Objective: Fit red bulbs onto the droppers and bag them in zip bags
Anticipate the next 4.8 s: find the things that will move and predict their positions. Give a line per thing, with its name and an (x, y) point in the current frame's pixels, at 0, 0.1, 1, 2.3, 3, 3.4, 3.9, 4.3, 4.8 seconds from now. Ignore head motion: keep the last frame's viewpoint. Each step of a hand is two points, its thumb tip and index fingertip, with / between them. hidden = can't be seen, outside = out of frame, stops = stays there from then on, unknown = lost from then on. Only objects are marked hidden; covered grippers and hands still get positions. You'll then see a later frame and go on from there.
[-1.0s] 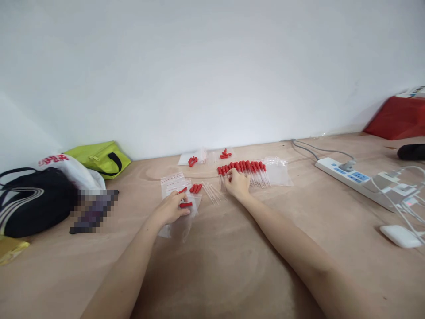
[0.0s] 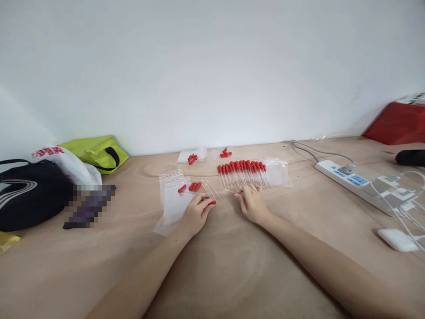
red rubber bulb: (212, 203) (214, 205) (216, 208) (215, 205) (214, 169) stops
clear dropper tube: (232, 191) (229, 202) (225, 205) (223, 205) (218, 178) (218, 179) stops
red rubber bulb: (182, 189) (182, 189) (182, 189) (182, 189) (182, 189) (182, 189) (182, 189) (184, 188) (192, 186)
clear dropper tube: hidden hidden hidden hidden hidden hidden (212, 190) (226, 190) (229, 196)
right hand: (238, 195)/(237, 196) (239, 201)/(236, 203) (232, 205)/(227, 206) (225, 207)/(224, 208) (218, 177)/(219, 175) (217, 180)/(218, 179) (213, 187)/(218, 191) (230, 190)/(231, 192) (236, 199)/(230, 197)

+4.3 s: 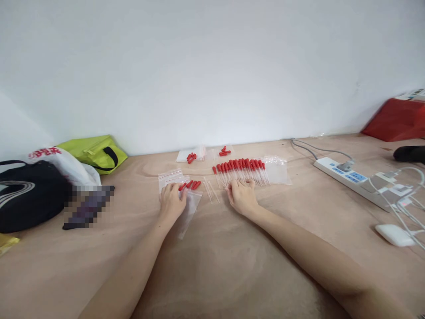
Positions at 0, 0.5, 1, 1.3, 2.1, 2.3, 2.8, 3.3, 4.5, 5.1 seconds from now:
red rubber bulb: (183, 187) (190, 185) (213, 199) (214, 201) (214, 204) stops
clear dropper tube: (225, 189) (228, 194) (226, 197) (225, 199) (225, 203) stops
left hand: (186, 189)/(184, 186) (193, 187)/(194, 184) (210, 200)/(213, 198) (214, 203)/(217, 201) (215, 204)/(217, 206) stops
right hand: (229, 189)/(231, 190) (235, 197)/(230, 196) (233, 199)/(228, 199) (235, 200)/(226, 200) (233, 202)/(225, 202) (230, 204)/(226, 205) (232, 202)/(226, 203) (229, 203)/(227, 210) (229, 203)/(225, 203) (230, 205)/(224, 205)

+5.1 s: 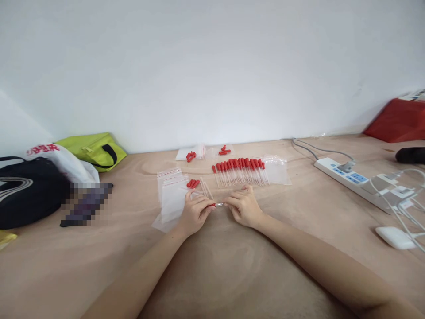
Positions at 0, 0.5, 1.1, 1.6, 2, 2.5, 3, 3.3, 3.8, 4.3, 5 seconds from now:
red rubber bulb: (212, 206) (212, 206) (214, 207) (212, 205) (212, 203) (210, 203) (211, 207) (210, 208) (215, 180) (216, 168) (216, 167)
clear dropper tube: (222, 204) (222, 205) (223, 206) (222, 204) (221, 202) (222, 202) (222, 205) (222, 206) (225, 190) (219, 177) (219, 178)
left hand: (214, 204)/(215, 207) (214, 205)/(216, 207) (216, 207)/(217, 209) (215, 205)/(216, 207) (213, 204)/(214, 207) (213, 204)/(214, 204) (217, 208)/(216, 208) (217, 208)/(217, 208) (202, 194)/(196, 182) (202, 198)/(196, 184) (193, 192)/(193, 187)
right hand: (228, 204)/(222, 204) (225, 204)/(221, 209) (227, 207)/(226, 211) (224, 204)/(221, 206) (228, 203)/(220, 202) (228, 201)/(226, 202) (227, 204)/(225, 207) (225, 205)/(223, 208) (227, 193)/(225, 192) (219, 176)/(219, 175) (207, 187)/(213, 190)

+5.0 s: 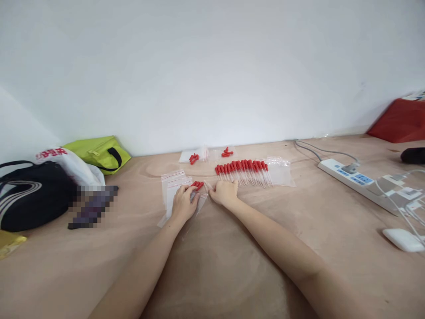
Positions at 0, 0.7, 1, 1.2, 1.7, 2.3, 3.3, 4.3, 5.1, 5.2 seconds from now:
red rubber bulb: (195, 184) (199, 183) (200, 178) (211, 194) (213, 201) (218, 206) (221, 211) (214, 172) stops
clear dropper tube: (209, 188) (234, 196) (233, 196) (229, 197) (227, 203) (228, 205) (229, 210) (218, 181) stops
left hand: (197, 194)/(197, 188) (203, 184)/(202, 184) (204, 180)/(202, 179) (210, 196)/(208, 193) (216, 202)/(216, 197) (218, 205)/(222, 205) (223, 212)/(225, 212) (204, 198)/(199, 183) (193, 193)/(193, 185) (195, 192)/(194, 184)
right hand: (211, 189)/(216, 192) (236, 198)/(241, 200) (235, 198)/(237, 200) (236, 199)/(234, 201) (233, 204)/(232, 205) (234, 204)/(229, 205) (230, 209)/(228, 212) (218, 183)/(217, 179) (212, 186)/(216, 190) (214, 187)/(218, 189)

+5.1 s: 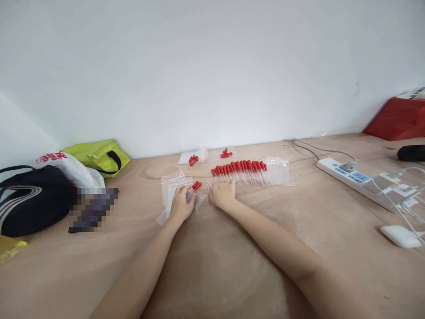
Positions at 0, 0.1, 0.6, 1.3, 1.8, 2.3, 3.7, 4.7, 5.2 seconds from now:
red rubber bulb: (195, 184) (195, 184) (198, 182) (214, 203) (218, 203) (222, 211) (220, 207) (217, 205) (218, 175)
clear dropper tube: (211, 189) (213, 188) (244, 188) (229, 201) (229, 202) (230, 208) (230, 207) (227, 206) (223, 184)
left hand: (194, 194)/(193, 187) (195, 193)/(194, 186) (201, 181)/(200, 183) (216, 204)/(213, 203) (217, 205)/(222, 202) (221, 211)/(224, 213) (218, 209)/(220, 208) (218, 206)/(220, 207) (206, 198)/(202, 187)
right hand: (212, 187)/(216, 191) (214, 188)/(218, 190) (252, 195)/(245, 191) (241, 203)/(235, 203) (241, 203)/(235, 203) (238, 204)/(233, 207) (234, 205)/(234, 207) (232, 207)/(230, 208) (223, 184)/(223, 185)

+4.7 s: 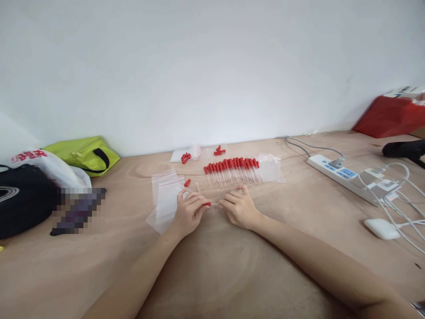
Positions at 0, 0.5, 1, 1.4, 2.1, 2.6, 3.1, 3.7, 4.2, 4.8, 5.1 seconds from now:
red rubber bulb: (207, 204) (209, 174) (208, 170) stops
clear dropper tube: (217, 205) (214, 183) (210, 179) (212, 180) (212, 180) (212, 180) (212, 180) (212, 180) (212, 180) hidden hidden
red rubber bulb: (187, 183) (187, 183) (187, 183) (187, 183) (192, 181) (209, 197) (209, 200) (211, 207) (212, 210) (217, 184) (215, 167)
clear dropper tube: (199, 189) (199, 189) (199, 189) (198, 191) (222, 193) (220, 195) (219, 198) (220, 203) (220, 208) (225, 192) (219, 176)
left hand: (208, 204)/(211, 206) (197, 196)/(194, 185) (199, 200)/(198, 196) (191, 197)/(194, 196) (195, 181)/(191, 183) (209, 199)/(213, 197) (210, 202)/(213, 202) (213, 207)/(213, 210) (216, 211)/(217, 213) (206, 201)/(203, 190) (206, 204)/(192, 193)
right hand: (223, 205)/(221, 207) (215, 183)/(215, 184) (209, 178)/(210, 178) (203, 194)/(207, 195) (229, 195)/(226, 192) (231, 197)/(224, 197) (228, 199)/(221, 199) (230, 203)/(225, 205) (225, 207)/(223, 211) (228, 194)/(229, 197) (220, 174)/(219, 176)

